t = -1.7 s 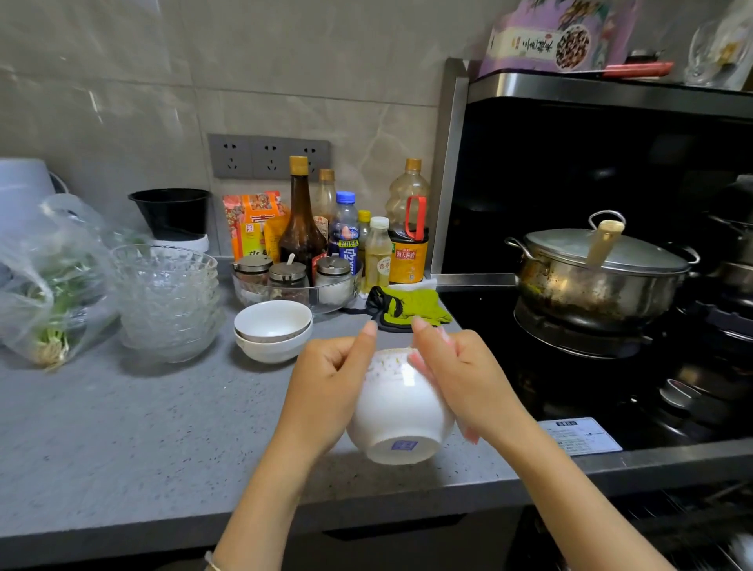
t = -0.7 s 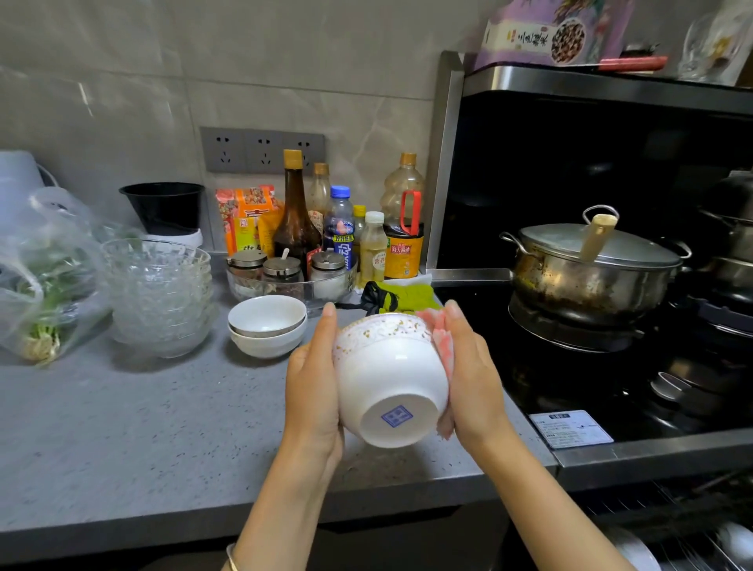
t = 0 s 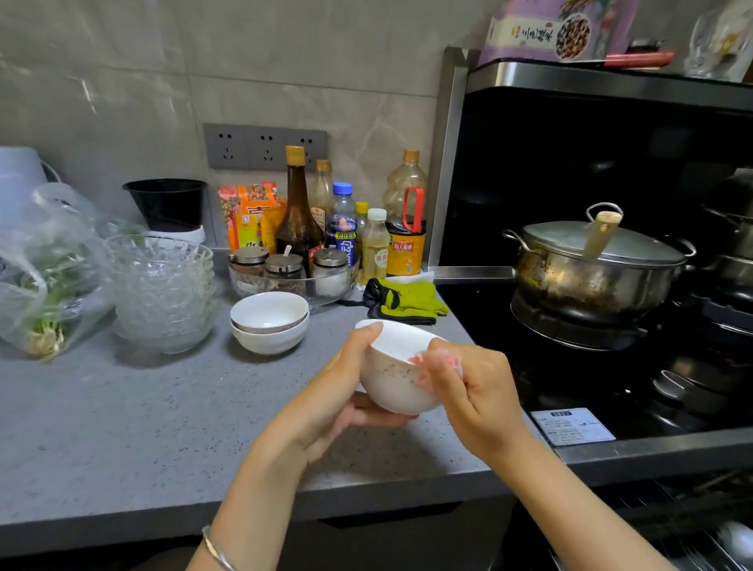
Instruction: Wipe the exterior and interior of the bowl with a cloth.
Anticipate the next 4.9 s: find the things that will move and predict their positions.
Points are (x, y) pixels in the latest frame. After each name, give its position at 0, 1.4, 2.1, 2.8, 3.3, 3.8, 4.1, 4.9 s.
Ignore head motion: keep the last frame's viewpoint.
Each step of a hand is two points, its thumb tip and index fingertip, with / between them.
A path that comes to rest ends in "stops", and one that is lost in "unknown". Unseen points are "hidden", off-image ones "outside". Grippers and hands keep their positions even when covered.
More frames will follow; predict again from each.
white bowl with floral rim: (400, 366) (396, 358) (380, 377) (397, 358) (400, 363) (396, 366) (390, 380) (387, 384)
pink and white striped cloth: (433, 364) (397, 422) (407, 410) (390, 410) (381, 422) (381, 424) (408, 419) (405, 428)
left hand: (386, 324)/(407, 340) (372, 356)/(378, 343) (348, 344)/(364, 334) (377, 347)/(383, 343) (380, 350)/(381, 344) (374, 359)/(375, 340) (368, 356)/(376, 338) (355, 347)/(372, 335)
right hand: (436, 335)/(430, 392) (394, 412)/(360, 398) (397, 412)/(380, 408) (388, 409)/(362, 396) (389, 441)/(354, 403) (384, 446)/(344, 409) (406, 453)/(382, 429) (403, 438)/(383, 434)

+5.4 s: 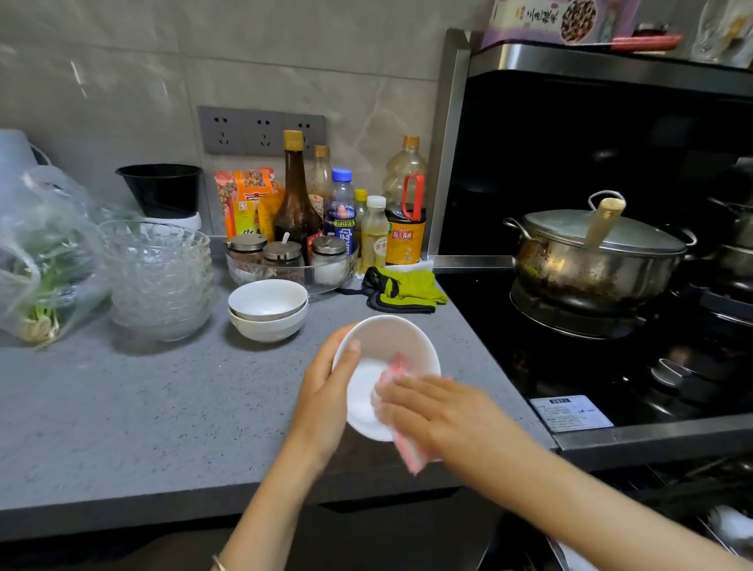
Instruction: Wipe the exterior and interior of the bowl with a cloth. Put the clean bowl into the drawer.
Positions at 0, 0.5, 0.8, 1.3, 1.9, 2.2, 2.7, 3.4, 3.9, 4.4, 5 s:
white bowl with floral rim: (386, 374) (397, 386) (401, 374) (387, 354) (380, 351) (387, 319) (384, 323) (373, 324) (381, 319) (414, 339) (398, 365)
pink and white striped cloth: (404, 412) (407, 374) (381, 418) (370, 386) (427, 357) (464, 308) (456, 328) (403, 321) (416, 333) (429, 290) (473, 385)
left hand: (356, 340)/(375, 327) (374, 344)/(392, 339) (369, 347)/(388, 344) (351, 331)/(369, 326) (332, 301)/(388, 317) (340, 299)/(395, 301) (341, 286)/(377, 286) (355, 286)/(379, 286) (360, 279)/(388, 285) (397, 299)/(426, 296) (374, 331)/(391, 328)
right hand: (412, 442)/(382, 419) (436, 436)/(395, 390) (364, 445)/(356, 371) (387, 421)/(363, 365) (373, 373)/(387, 385) (410, 312)/(394, 298) (425, 296)/(413, 308) (391, 326)/(382, 275) (407, 343)/(404, 284) (444, 302)/(418, 268) (468, 408)/(459, 369)

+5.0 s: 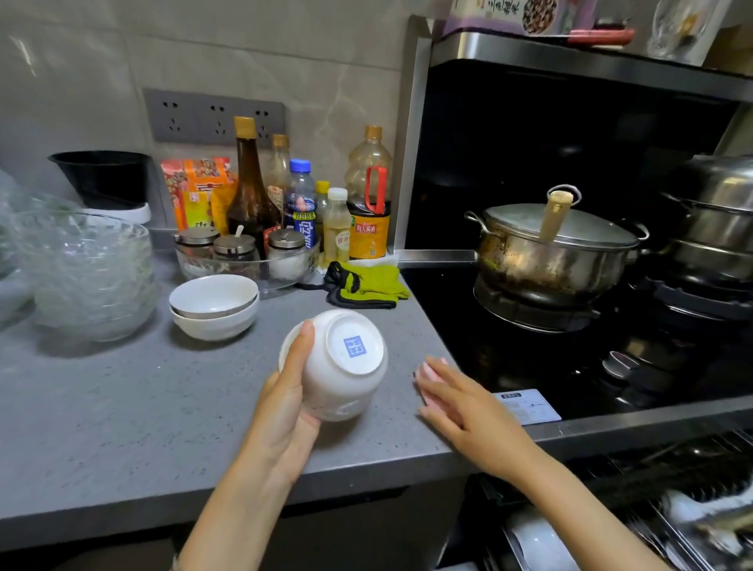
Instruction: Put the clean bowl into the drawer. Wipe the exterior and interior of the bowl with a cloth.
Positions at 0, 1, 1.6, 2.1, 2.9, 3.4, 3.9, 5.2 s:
white bowl with floral rim: (335, 364) (691, 538) (658, 526) (620, 528) (607, 533) (605, 529) (644, 531) hidden
pink and white striped cloth: (431, 381) (415, 395) (415, 395) (415, 395) (415, 395) (415, 395) (415, 395) (430, 375)
left hand: (311, 329)/(335, 325) (647, 503)/(647, 517) outside/(585, 537) outside/(566, 559) outside/(583, 524) outside/(589, 522) (670, 559)/(658, 534) (386, 382)/(385, 348)
right hand: (417, 406)/(411, 366) (731, 558)/(677, 511) (663, 499)/(650, 499) (615, 511)/(605, 504) (605, 523)/(590, 519) (607, 541)/(593, 522) (667, 523)/(652, 500) (436, 365)/(431, 380)

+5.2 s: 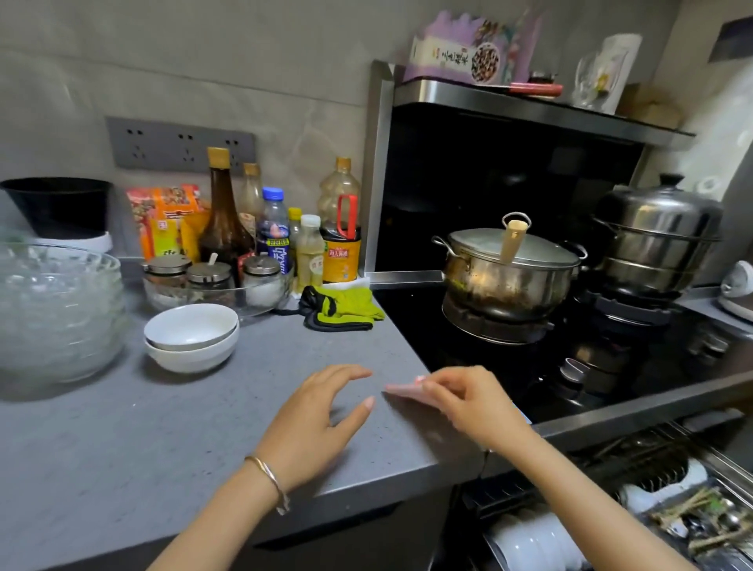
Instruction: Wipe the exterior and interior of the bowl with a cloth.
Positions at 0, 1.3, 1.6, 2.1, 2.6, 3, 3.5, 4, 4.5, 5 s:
pink and white striped cloth: (412, 392) (284, 381) (289, 384) (309, 372) (335, 314) (381, 333) (358, 349) (394, 358) (375, 360) (350, 359)
white bowl with floral rim: (191, 328) (193, 324) (193, 324) (202, 282) (315, 344) (359, 351) (338, 362) (336, 376) (332, 387) (319, 376)
left hand: (379, 401)/(375, 369) (214, 340)/(209, 343) (210, 340)/(182, 358) (194, 255)/(199, 287) (291, 290)/(310, 328) (320, 304)/(351, 344) (291, 303)/(343, 349) (321, 309)/(326, 358) (310, 300)/(294, 375) (267, 310)/(303, 372)
right hand: (421, 381)/(417, 396) (247, 367)/(246, 366) (251, 372)/(252, 371) (278, 356)/(277, 356) (336, 310)/(320, 291) (373, 301)/(354, 287) (357, 314)/(337, 282) (363, 316)/(342, 332) (360, 304)/(352, 363) (353, 323)/(327, 289)

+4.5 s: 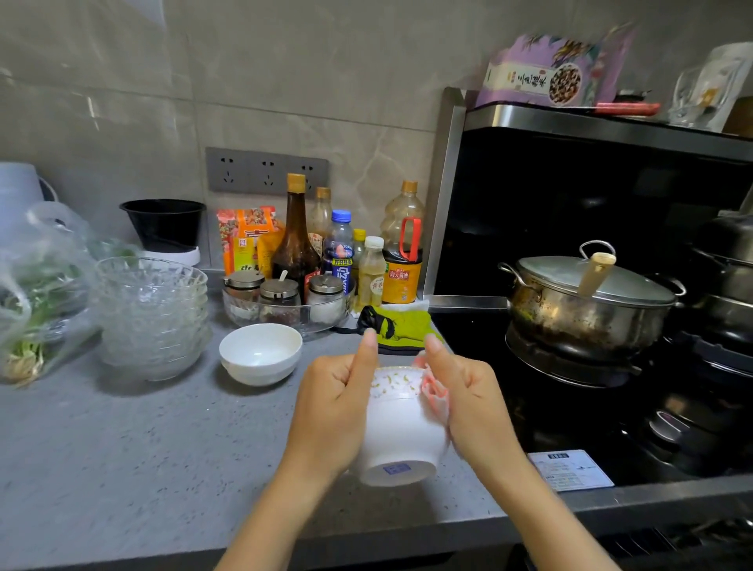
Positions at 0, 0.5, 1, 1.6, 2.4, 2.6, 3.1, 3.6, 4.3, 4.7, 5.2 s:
pink and white striped cloth: (434, 391) (408, 389) (420, 384) (423, 398) (419, 391) (381, 422) (443, 396) (422, 387) (377, 420) (448, 401) (426, 395)
white bowl with floral rim: (398, 425) (385, 410) (386, 424) (405, 434) (390, 412) (392, 418) (398, 433) (381, 414) (381, 419) (381, 421) (395, 435)
left hand: (380, 331)/(359, 406) (337, 338)/(366, 401) (398, 360)/(373, 403) (403, 348)/(380, 415) (350, 330)/(371, 393) (354, 331)/(381, 400) (388, 349)/(364, 409) (328, 332)/(356, 379) (343, 325)/(374, 398) (323, 328)/(359, 387) (392, 326)/(358, 409)
right hand: (429, 338)/(415, 396) (421, 358)/(396, 320) (414, 341)/(381, 359) (407, 340)/(411, 401) (434, 366)/(402, 327) (385, 378)/(364, 337) (424, 344)/(425, 414) (427, 356)/(387, 335) (380, 373)/(358, 332) (435, 350)/(419, 410) (427, 350)/(404, 397)

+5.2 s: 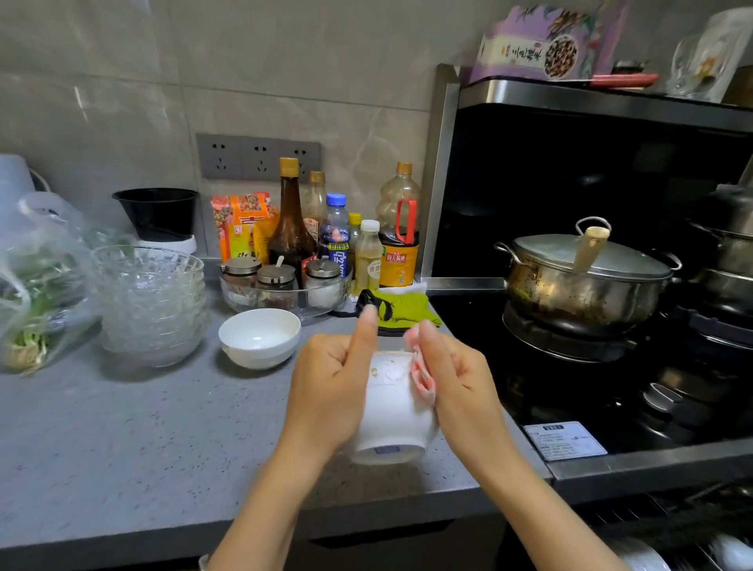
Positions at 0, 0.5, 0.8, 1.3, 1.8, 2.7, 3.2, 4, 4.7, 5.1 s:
pink and white striped cloth: (420, 367) (409, 378) (374, 410) (446, 388) (421, 369) (404, 382) (459, 378) (414, 402) (365, 402) (418, 408)
white bowl with floral rim: (389, 406) (382, 392) (380, 396) (378, 402) (392, 411) (380, 400) (396, 391) (398, 394) (392, 386) (398, 381)
left hand: (384, 301)/(353, 383) (332, 312)/(369, 358) (345, 313)/(376, 381) (314, 308)/(356, 362) (375, 305)/(356, 391) (345, 316)/(373, 369) (340, 297)/(379, 335) (394, 387)/(401, 359) (357, 361)/(370, 342) (371, 369)/(377, 356)
right hand: (419, 324)/(399, 371) (409, 327)/(382, 302) (376, 359)/(356, 316) (434, 328)/(411, 397) (423, 325)/(399, 379) (412, 331)/(373, 311) (460, 317)/(434, 370) (394, 354)/(402, 401) (380, 457)/(342, 400) (385, 440)/(360, 406)

